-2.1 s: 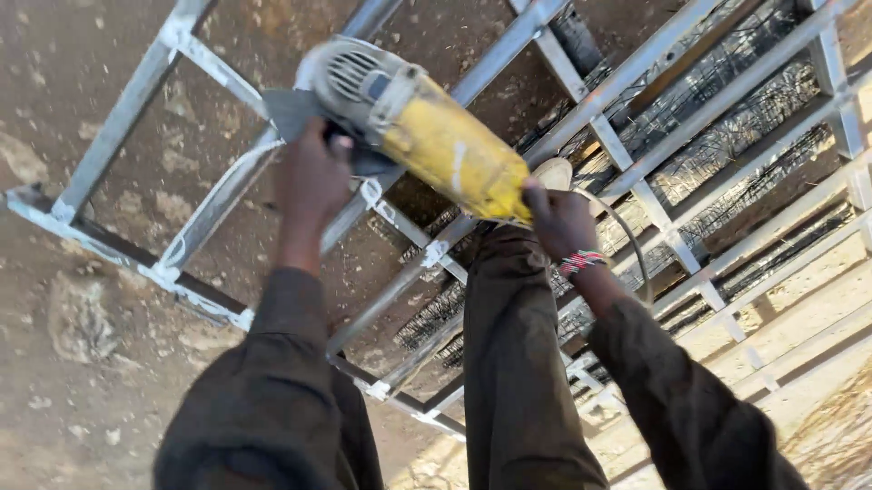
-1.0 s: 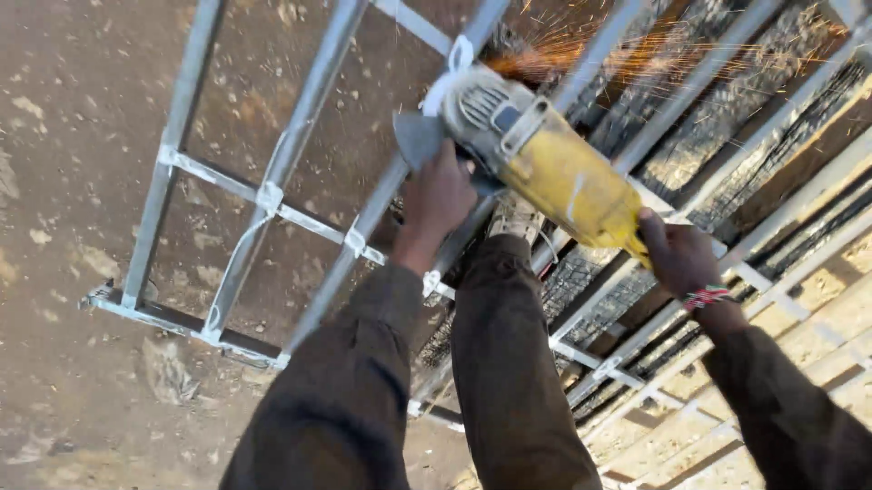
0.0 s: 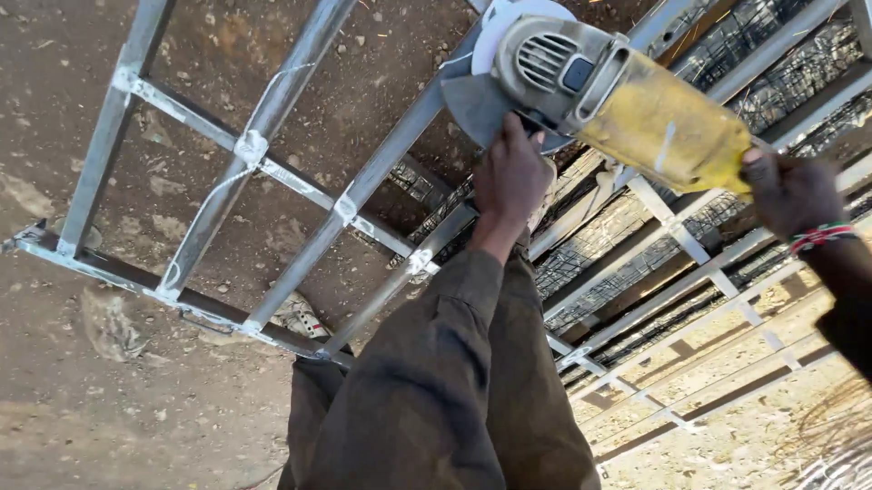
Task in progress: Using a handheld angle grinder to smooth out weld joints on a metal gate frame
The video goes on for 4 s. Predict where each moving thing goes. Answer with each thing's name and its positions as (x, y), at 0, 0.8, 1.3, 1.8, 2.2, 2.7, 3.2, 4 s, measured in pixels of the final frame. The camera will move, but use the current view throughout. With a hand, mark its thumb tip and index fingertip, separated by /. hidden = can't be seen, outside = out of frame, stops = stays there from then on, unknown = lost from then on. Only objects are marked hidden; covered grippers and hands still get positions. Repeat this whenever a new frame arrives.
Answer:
yellow angle grinder: (627, 106) (572, 1) (525, 11) (484, 34) (488, 26) outside (252, 16) outside
left hand: (538, 146)/(528, 133) (471, 62)/(459, 50) (439, 30)/(415, 30) (397, 50)/(381, 34) (402, 42)/(378, 5) outside (150, 31)/(135, 27) (230, 25)/(209, 20)
right hand: (752, 151)/(756, 186) (711, 24)/(717, 51) (634, 90)/(650, 141) (591, 111)/(612, 168) (594, 107)/(606, 162) outside/(564, 20) (379, 82)/(408, 131) (448, 43)/(478, 104)

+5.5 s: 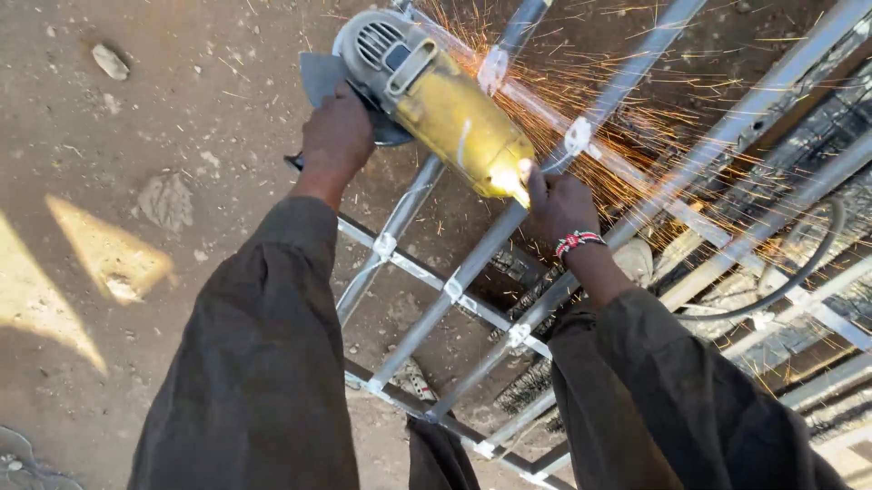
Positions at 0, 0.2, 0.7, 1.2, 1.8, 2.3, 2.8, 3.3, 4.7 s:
yellow angle grinder: (436, 103) (434, 91) (452, 96) (530, 59) (542, 1) outside outside outside (425, 118)
left hand: (355, 112)/(348, 97) (360, 115)/(347, 95) (372, 119)/(357, 95) (442, 105)/(437, 98) (467, 76)/(467, 78) (479, 66)/(471, 62) (469, 51)/(469, 56) (428, 29)/(447, 43) (360, 158)/(346, 136)
right hand: (535, 162)/(540, 203) (545, 163)/(553, 201) (546, 147)/(578, 195) (659, 50)/(715, 102) outside outside outside outside (533, 158)/(547, 199)

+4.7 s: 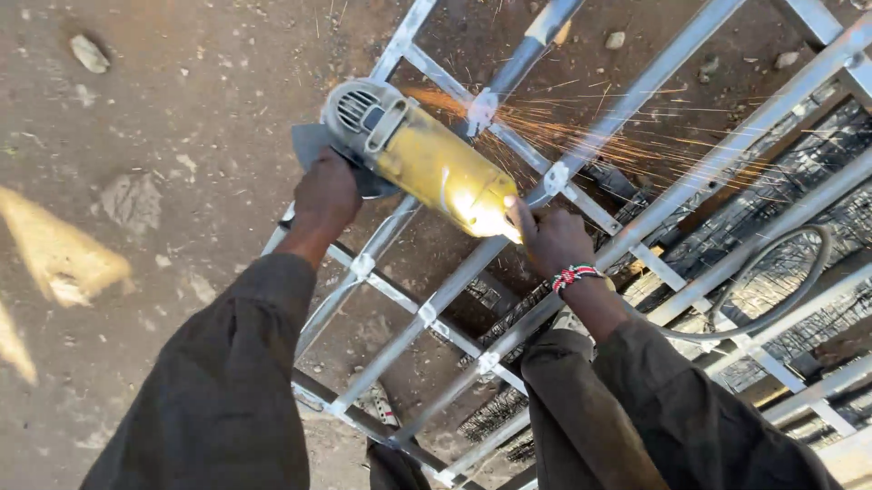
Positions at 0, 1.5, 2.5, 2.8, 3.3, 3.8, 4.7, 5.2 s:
yellow angle grinder: (414, 152) (590, 241) outside (640, 381) (654, 361) (664, 346) (757, 338) (716, 340)
left hand: (346, 183)/(334, 161) (513, 240)/(506, 219) outside/(530, 467) (587, 376)/(564, 377) (600, 332)/(587, 334) (603, 331)/(595, 318) (664, 350)/(659, 357) (635, 333)/(629, 341)
right hand: (513, 201)/(523, 239) (678, 310)/(674, 352) outside (688, 482)/(704, 461) (666, 442)/(671, 432) (681, 429)/(697, 438) (847, 411)/(858, 393) (772, 415)/(791, 395)

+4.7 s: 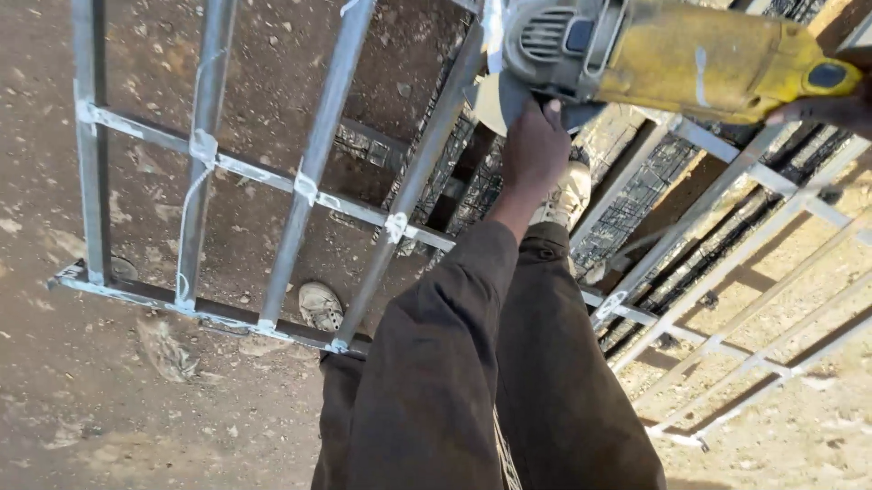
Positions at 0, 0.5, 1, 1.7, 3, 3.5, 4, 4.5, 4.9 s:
yellow angle grinder: (657, 57) (608, 73) (590, 57) (670, 142) (718, 123) (706, 173) (679, 233) (683, 221) (673, 219)
left hand: (549, 105)/(551, 122) (509, 92)/(511, 111) (497, 102)/(500, 120) (591, 139)/(583, 130) (628, 150)/(622, 154) (654, 167)/(639, 170) (648, 209)/(625, 206) (641, 190)/(614, 187) (638, 188)/(611, 183)
right hand: (773, 117)/(783, 93) (689, 149)/(708, 121) (703, 121)/(727, 101) (698, 247)/(720, 253) (816, 220)/(828, 189) (759, 274)/(770, 262) (674, 332)/(688, 340) (679, 324)/(694, 332) (659, 321)/(671, 334)

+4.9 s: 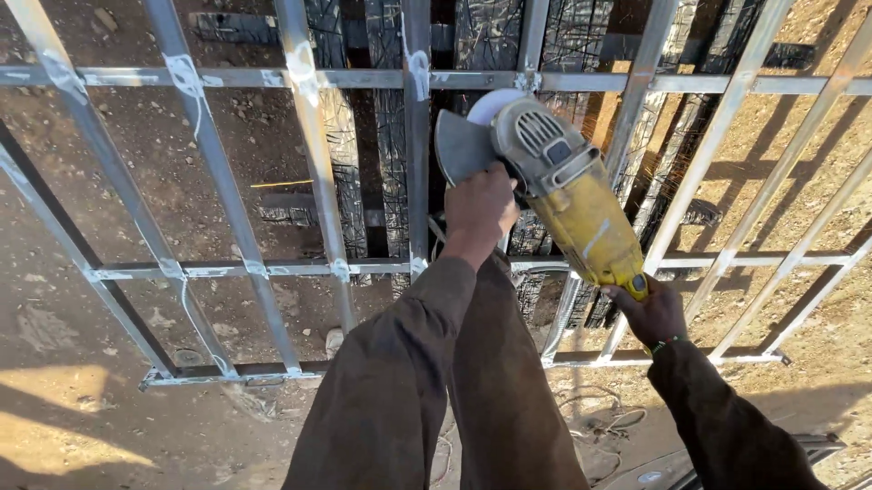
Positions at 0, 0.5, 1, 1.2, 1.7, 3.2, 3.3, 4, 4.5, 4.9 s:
yellow angle grinder: (570, 191) (585, 178) (581, 182) (583, 179) (595, 169) (577, 147) (582, 140) (765, 162) (712, 113) (705, 86)
left hand: (512, 181)/(492, 182) (523, 165)/(507, 166) (518, 175)/(503, 177) (522, 169)/(505, 169) (528, 172)/(517, 167) (444, 182)/(455, 194) (453, 192)/(459, 201) (667, 213)/(628, 206) (636, 160)/(613, 160) (620, 138)/(608, 144)
right hand: (594, 290)/(616, 295) (618, 278)/(646, 279) (620, 282)/(647, 278) (611, 282)/(637, 279) (634, 279)/(656, 274) (749, 231)/(829, 177) (755, 224)/(838, 158) outside outside (871, 86)/outside

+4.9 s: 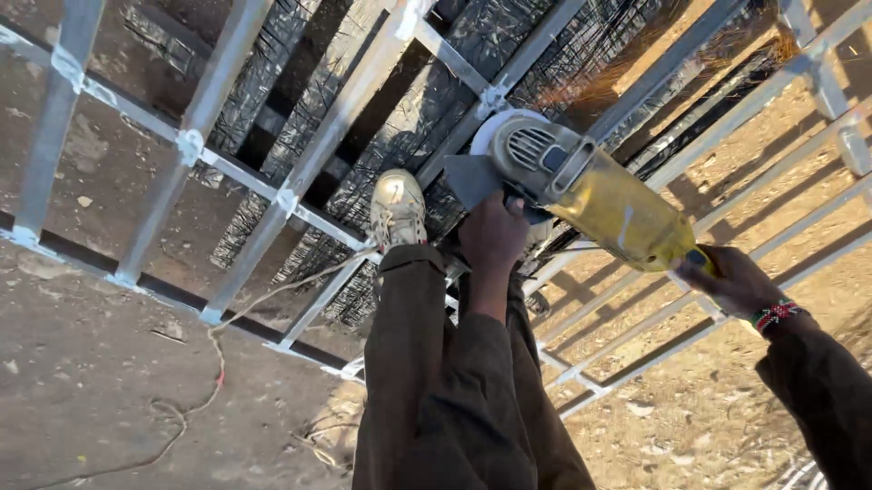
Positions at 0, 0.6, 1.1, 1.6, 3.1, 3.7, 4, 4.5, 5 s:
yellow angle grinder: (589, 193) (608, 181) (599, 173) (601, 180) (593, 161) (570, 146) (565, 141) (564, 184) (561, 213)
left hand: (516, 192)/(504, 194) (525, 192)/(516, 199) (524, 192)/(514, 191) (525, 189)/(516, 188) (518, 187)/(505, 184) (501, 178)/(492, 182) (485, 162)/(475, 161) (500, 186)/(483, 178) (500, 203)/(486, 204)
right hand: (673, 258)/(672, 269) (702, 231)/(698, 262) (712, 220)/(727, 258) (696, 218)/(703, 253) (701, 201)/(708, 241) (687, 198)/(698, 236) (664, 188)/(674, 225) (645, 257)/(636, 278) (641, 273)/(631, 296)

